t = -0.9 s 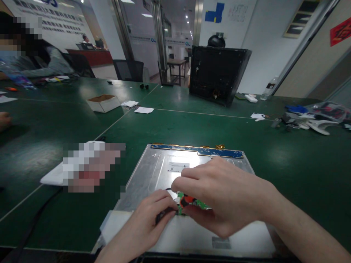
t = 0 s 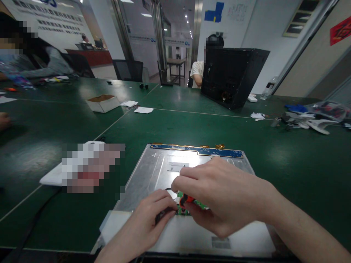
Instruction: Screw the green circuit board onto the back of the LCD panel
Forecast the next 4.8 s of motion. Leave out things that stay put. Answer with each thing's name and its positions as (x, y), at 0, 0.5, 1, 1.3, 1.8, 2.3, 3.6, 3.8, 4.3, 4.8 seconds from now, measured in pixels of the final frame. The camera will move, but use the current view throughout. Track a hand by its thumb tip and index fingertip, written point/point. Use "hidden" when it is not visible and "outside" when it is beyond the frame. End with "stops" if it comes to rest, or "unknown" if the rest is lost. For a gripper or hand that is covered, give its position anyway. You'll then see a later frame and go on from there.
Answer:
left hand: (171, 210)/(177, 215) (169, 211)/(178, 215) (171, 211)/(178, 214) (170, 210)/(177, 215) (169, 210)/(177, 214) (170, 210)/(178, 214) (166, 208)/(168, 216) (170, 209)/(174, 210) (169, 210)/(173, 212) (170, 210)/(176, 214)
right hand: (192, 209)/(188, 204) (187, 209)/(187, 202) (179, 208)/(185, 198) (192, 212)/(187, 205) (178, 213)/(185, 200) (185, 204)/(186, 199) (181, 204)/(186, 198) (180, 204)/(185, 197) (181, 204)/(185, 198) (186, 206)/(186, 203)

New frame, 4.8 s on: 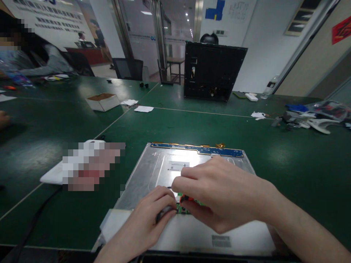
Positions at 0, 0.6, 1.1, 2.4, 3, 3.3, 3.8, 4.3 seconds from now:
right hand: (187, 205)/(187, 202) (190, 208)/(187, 204) (180, 210)/(186, 201) (181, 203)/(185, 197) (192, 207)/(185, 203) (190, 204)/(186, 201) (185, 212)/(186, 204) (177, 215)/(186, 199)

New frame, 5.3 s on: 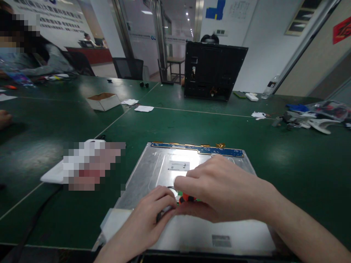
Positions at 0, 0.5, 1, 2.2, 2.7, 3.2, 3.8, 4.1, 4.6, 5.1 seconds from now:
right hand: (177, 211)/(186, 197) (177, 209)/(187, 199) (188, 206)/(182, 201) (180, 213)/(184, 201) (184, 205)/(184, 201) (178, 212)/(184, 199) (188, 205)/(183, 201) (179, 211)/(184, 201) (187, 207)/(183, 203) (180, 206)/(185, 202)

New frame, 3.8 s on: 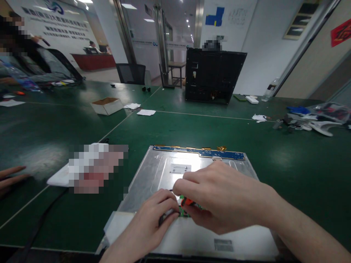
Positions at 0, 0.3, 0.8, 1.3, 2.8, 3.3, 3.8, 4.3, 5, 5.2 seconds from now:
right hand: (191, 207)/(186, 203) (182, 213)/(187, 203) (190, 209)/(186, 205) (183, 208)/(188, 204) (179, 219)/(185, 202) (189, 210)/(185, 206) (180, 213)/(185, 205) (180, 216)/(184, 205) (180, 217)/(184, 206) (181, 212)/(186, 205)

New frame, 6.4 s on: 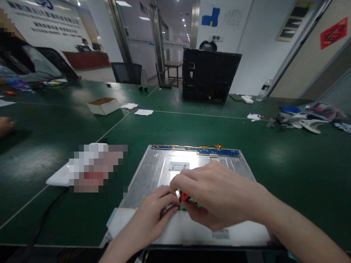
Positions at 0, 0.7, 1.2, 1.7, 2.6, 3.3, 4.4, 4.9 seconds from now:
orange and black screwdriver: (186, 197) (193, 181) (187, 187) (186, 193) (181, 186) (187, 185) (186, 189) (186, 190)
right hand: (189, 205)/(180, 198) (180, 187)/(185, 173) (182, 197)/(185, 178) (179, 203)/(181, 183) (182, 193)/(175, 175) (184, 190)/(180, 174) (178, 196)/(179, 178) (179, 200)/(180, 179)

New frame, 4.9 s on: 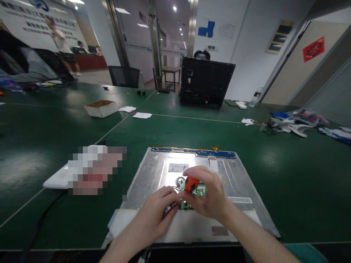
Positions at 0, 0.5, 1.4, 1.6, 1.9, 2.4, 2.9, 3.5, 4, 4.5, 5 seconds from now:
right hand: (184, 194)/(186, 173) (189, 188)/(185, 167) (185, 188)/(182, 170) (189, 188)/(185, 167) (183, 189)/(183, 171) (188, 188)/(186, 166) (184, 188)/(184, 166) (183, 190)/(182, 170) (185, 191)/(184, 172) (189, 191)/(185, 169) (187, 190)/(184, 166)

